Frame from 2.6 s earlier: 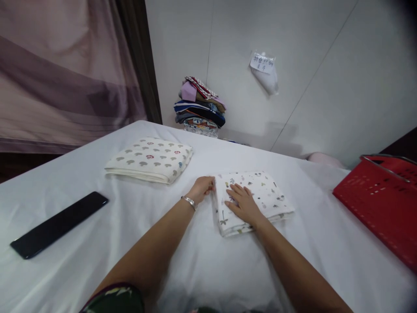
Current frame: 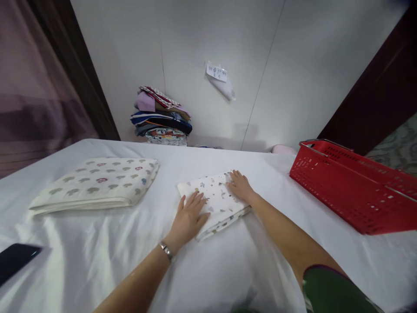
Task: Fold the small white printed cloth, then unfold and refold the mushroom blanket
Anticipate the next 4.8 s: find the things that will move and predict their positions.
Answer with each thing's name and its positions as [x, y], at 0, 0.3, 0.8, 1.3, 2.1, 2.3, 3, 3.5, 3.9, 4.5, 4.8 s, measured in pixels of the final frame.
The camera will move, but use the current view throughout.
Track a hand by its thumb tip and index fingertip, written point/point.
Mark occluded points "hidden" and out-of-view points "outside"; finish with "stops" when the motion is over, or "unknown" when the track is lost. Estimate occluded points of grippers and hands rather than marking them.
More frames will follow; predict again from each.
small white printed cloth: [216, 201] [216, 201] [218, 201] [219, 199] [218, 209] [218, 210] [217, 212] [212, 216] stops
left hand: [206, 213]/[206, 200] [207, 217]/[208, 203] [207, 215]/[207, 205] [214, 232]/[218, 214] [176, 238]/[199, 222] [184, 242]/[202, 223] [188, 230]/[191, 227] [182, 226]/[185, 229] [176, 224]/[175, 215] stops
right hand: [229, 183]/[230, 173] [228, 182]/[231, 174] [244, 183]/[244, 181] [241, 184]/[247, 183] [246, 205]/[250, 193] [248, 191]/[252, 184] [225, 194]/[224, 184] [201, 187]/[197, 182] [184, 180]/[189, 186] [184, 185]/[184, 182] [186, 186]/[189, 182]

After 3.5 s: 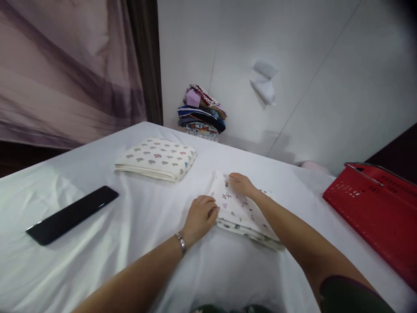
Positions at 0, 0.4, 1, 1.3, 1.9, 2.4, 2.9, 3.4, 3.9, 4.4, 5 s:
left hand: [216, 208]/[217, 212] [209, 205]/[208, 198] [210, 209]/[209, 199] [210, 207]/[208, 199] [209, 207]/[208, 201] [208, 201]/[208, 199] [219, 218]/[219, 216] [217, 222]/[219, 215] [217, 218]/[215, 218] [218, 220]/[216, 217] [211, 220]/[211, 216]
right hand: [231, 181]/[228, 176] [217, 171]/[219, 177] [216, 175]/[215, 173] [218, 176]/[220, 174] [214, 193]/[216, 183] [232, 219]/[229, 209] [244, 227]/[238, 223] [242, 231]/[238, 224] [242, 231]/[238, 224] [243, 228]/[239, 225] [243, 235]/[238, 227]

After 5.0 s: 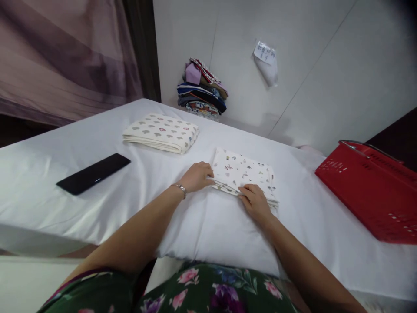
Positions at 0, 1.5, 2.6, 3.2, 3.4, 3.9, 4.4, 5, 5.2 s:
small white printed cloth: [244, 176] [244, 177] [235, 178] [237, 178] [239, 177] [241, 175] [241, 175] [221, 164] [226, 162]
left hand: [215, 183]/[214, 180] [210, 185]/[206, 184] [212, 182]/[209, 183] [213, 175]/[205, 181] [213, 176]/[207, 178] [218, 163]/[209, 163] [221, 163]/[214, 165] [203, 153]/[196, 148] [236, 167]/[232, 161]
right hand: [242, 195]/[238, 190] [215, 181]/[213, 179] [216, 156]/[218, 150] [222, 155]/[224, 150] [249, 163]/[251, 159] [267, 172]/[270, 170] [266, 174]/[268, 168] [254, 168]/[253, 165] [251, 171]/[250, 170]

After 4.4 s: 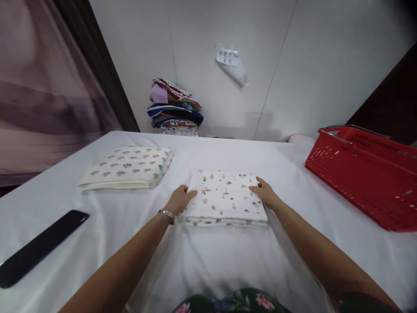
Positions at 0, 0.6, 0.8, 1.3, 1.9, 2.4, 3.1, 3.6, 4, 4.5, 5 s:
small white printed cloth: [223, 197] [199, 188] [202, 187] [202, 189] [203, 188] [202, 188] [203, 190] [202, 190] stops
left hand: [196, 190]/[189, 195] [175, 183]/[168, 179] [211, 193]/[207, 185] [230, 203]/[225, 206] [213, 192]/[207, 181] [200, 183]/[193, 176] [191, 181]/[183, 172] [192, 176]/[185, 168] [193, 178]/[186, 170] [194, 175]/[188, 168] [200, 169]/[195, 164]
right hand: [250, 187]/[253, 178] [236, 183]/[236, 179] [233, 188]/[233, 187] [234, 188]/[236, 189] [235, 189]/[237, 191] [233, 188]/[236, 190] [234, 186]/[236, 189] [236, 179]/[236, 180] [231, 173]/[234, 175] stops

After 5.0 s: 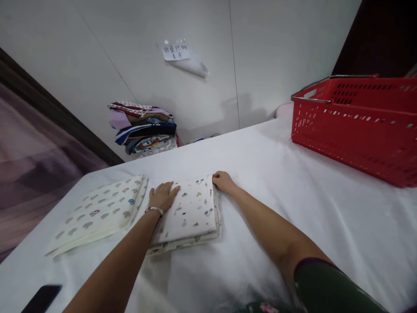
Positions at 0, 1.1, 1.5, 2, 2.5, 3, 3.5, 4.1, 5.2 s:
small white printed cloth: [182, 213] [182, 213] [181, 213] [183, 213] [185, 212] [179, 213] [179, 213] [175, 218] [178, 219]
left hand: [177, 188]/[173, 183] [167, 191]/[161, 186] [162, 189]/[159, 186] [171, 187]/[166, 180] [187, 189]/[182, 180] [211, 206]/[209, 190] [221, 220]/[217, 200] [224, 231]/[217, 208] [137, 259]/[146, 246]
right hand: [213, 180]/[213, 181] [214, 181]/[210, 177] [215, 179]/[212, 179] [217, 179]/[214, 179] [217, 179]/[214, 179] [217, 178]/[214, 178] [218, 178]/[213, 173] [207, 181]/[200, 170] [180, 247]/[183, 242]

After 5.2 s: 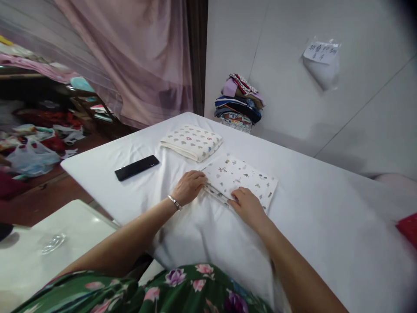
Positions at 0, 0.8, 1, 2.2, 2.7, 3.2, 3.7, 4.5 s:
left hand: [203, 182]/[209, 180] [205, 182]/[209, 180] [200, 182]/[208, 179] [197, 179]/[202, 178] [212, 176]/[214, 169] [216, 183]/[215, 171] [224, 186]/[224, 173] [228, 178]/[228, 167]
right hand: [229, 201]/[231, 200] [229, 207]/[232, 203] [233, 207]/[232, 203] [236, 207]/[234, 205] [234, 209]/[234, 205] [234, 213]/[229, 205] [234, 212]/[227, 208] [223, 205]/[226, 189]

